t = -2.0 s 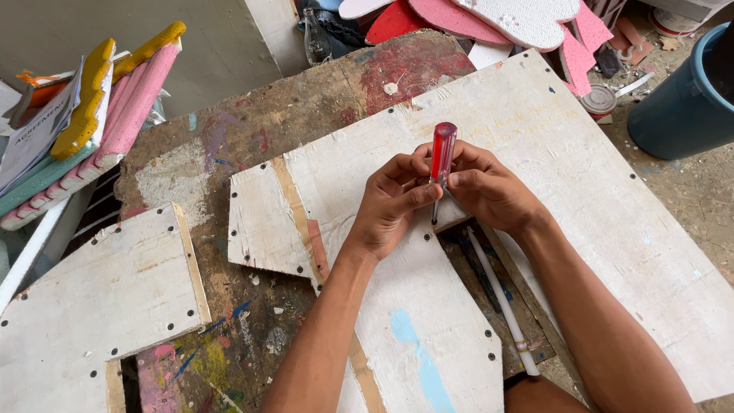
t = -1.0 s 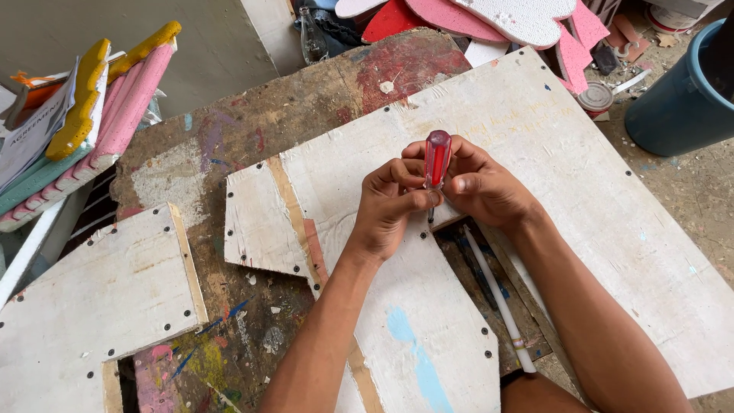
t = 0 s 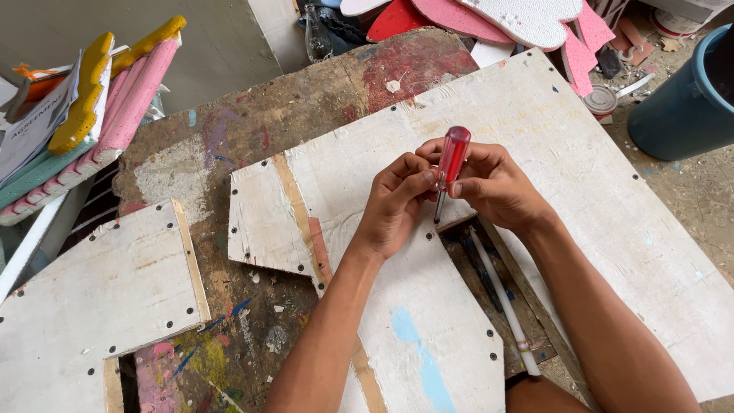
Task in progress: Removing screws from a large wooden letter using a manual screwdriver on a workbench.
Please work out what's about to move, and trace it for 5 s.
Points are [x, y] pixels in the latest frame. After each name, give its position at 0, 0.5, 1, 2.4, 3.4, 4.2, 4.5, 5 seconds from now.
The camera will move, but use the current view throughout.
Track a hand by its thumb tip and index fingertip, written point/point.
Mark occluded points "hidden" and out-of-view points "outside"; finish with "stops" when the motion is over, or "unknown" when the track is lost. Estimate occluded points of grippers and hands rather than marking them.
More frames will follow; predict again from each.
left hand: [435, 173]/[429, 179] [437, 170]/[435, 173] [437, 175]/[430, 172] [440, 188]/[427, 174] [438, 182]/[423, 171] [434, 173]/[425, 170] [437, 173]/[428, 172] [431, 179]/[426, 172]
right hand: [449, 193]/[442, 171] [444, 194]/[436, 166] [449, 198]/[420, 168] [450, 186]/[438, 175] [446, 198]/[425, 166] [449, 191]/[427, 166] [449, 194]/[434, 170] [456, 180]/[425, 169]

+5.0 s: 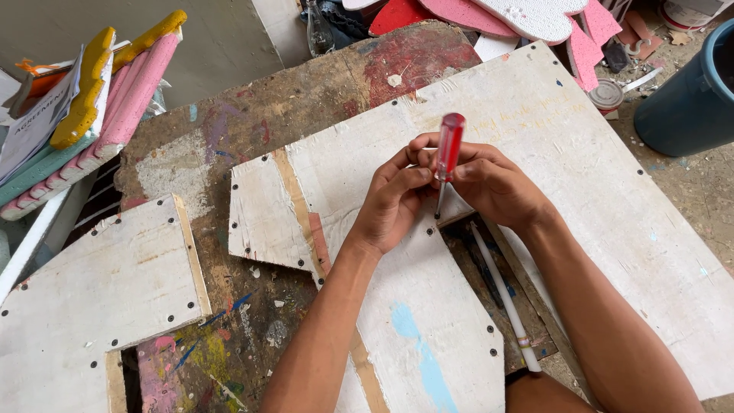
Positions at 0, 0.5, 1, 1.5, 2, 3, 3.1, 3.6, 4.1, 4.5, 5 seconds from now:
red-handled screwdriver: [447, 158] [445, 154] [452, 148] [450, 146] [451, 147] [455, 145] [458, 147] [454, 162] [453, 160] stops
left hand: [432, 173]/[427, 166] [434, 169]/[426, 163] [436, 163]/[431, 153] [443, 170]/[433, 146] [444, 171]/[434, 148] [447, 175]/[434, 153] [449, 179]/[436, 157] [451, 194]/[416, 187] [456, 198]/[439, 184] [438, 183]/[458, 181] [436, 173]/[456, 168]
right hand: [457, 175]/[425, 163] [450, 176]/[437, 166] [456, 167]/[428, 159] [456, 162]/[431, 149] [457, 164]/[433, 153] [463, 159]/[431, 154] [464, 159]/[429, 159] [457, 187]/[436, 170] [451, 191]/[448, 174] [448, 189]/[441, 178] [449, 191]/[436, 155]

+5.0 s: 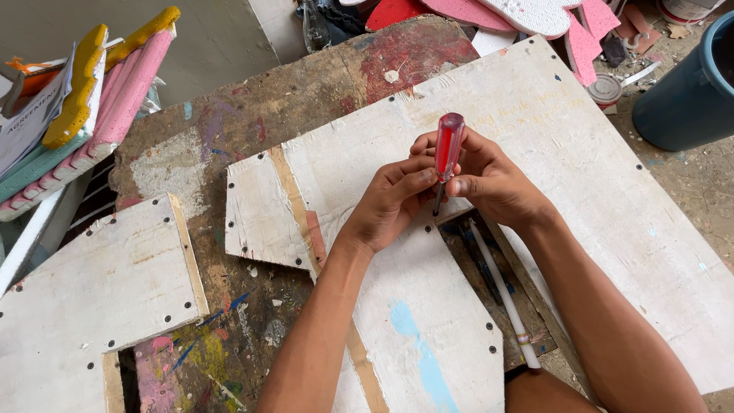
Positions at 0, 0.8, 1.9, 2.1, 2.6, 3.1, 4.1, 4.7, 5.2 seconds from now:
left hand: [434, 169]/[454, 165] [458, 191]/[442, 184] [448, 173]/[453, 161] [453, 185]/[438, 166] [454, 183]/[462, 148] [444, 175]/[455, 138] [448, 182]/[449, 147] [448, 181]/[447, 147] [447, 180]/[456, 151]
right hand: [447, 187]/[434, 151] [457, 165]/[436, 150] [464, 145]/[426, 167] [472, 166]/[432, 149] [466, 163]/[446, 153] [470, 153]/[445, 142] [465, 151]/[449, 138] [466, 150]/[451, 139] [463, 160]/[456, 136]

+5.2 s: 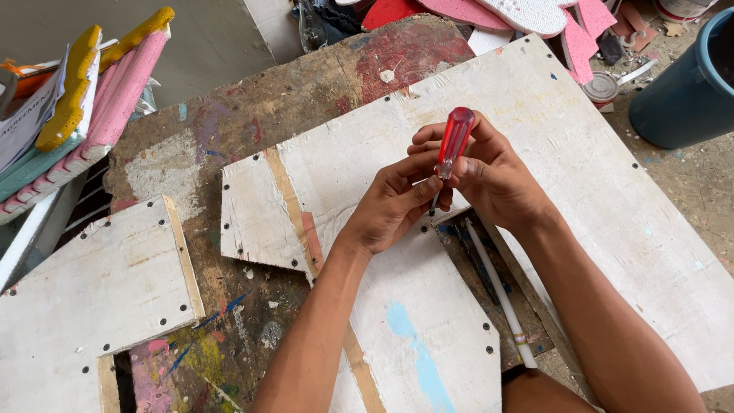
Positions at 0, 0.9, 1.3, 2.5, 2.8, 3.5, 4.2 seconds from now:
left hand: [442, 180]/[451, 151] [442, 185]/[442, 155] [436, 182]/[431, 167] [446, 183]/[438, 158] [448, 188]/[445, 156] [435, 176]/[450, 151] [433, 180]/[420, 167]
right hand: [458, 161]/[451, 137] [462, 150]/[434, 156] [455, 159]/[434, 144] [463, 138]/[428, 166] [448, 158]/[416, 141] [456, 162]/[439, 157] [452, 141]/[424, 148]

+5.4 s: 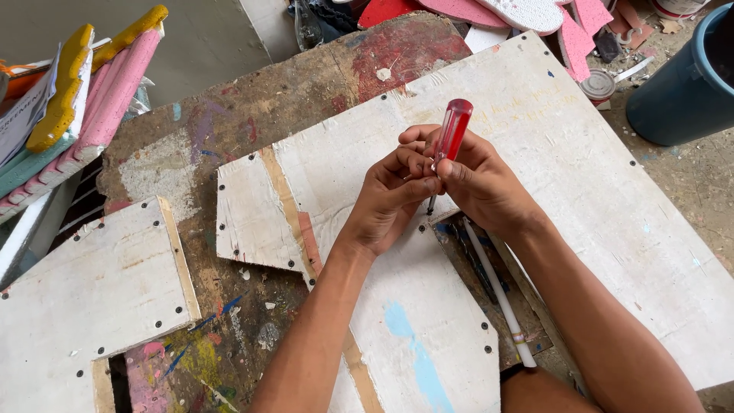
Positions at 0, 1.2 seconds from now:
right hand: [445, 163]/[424, 152] [449, 153]/[418, 132]

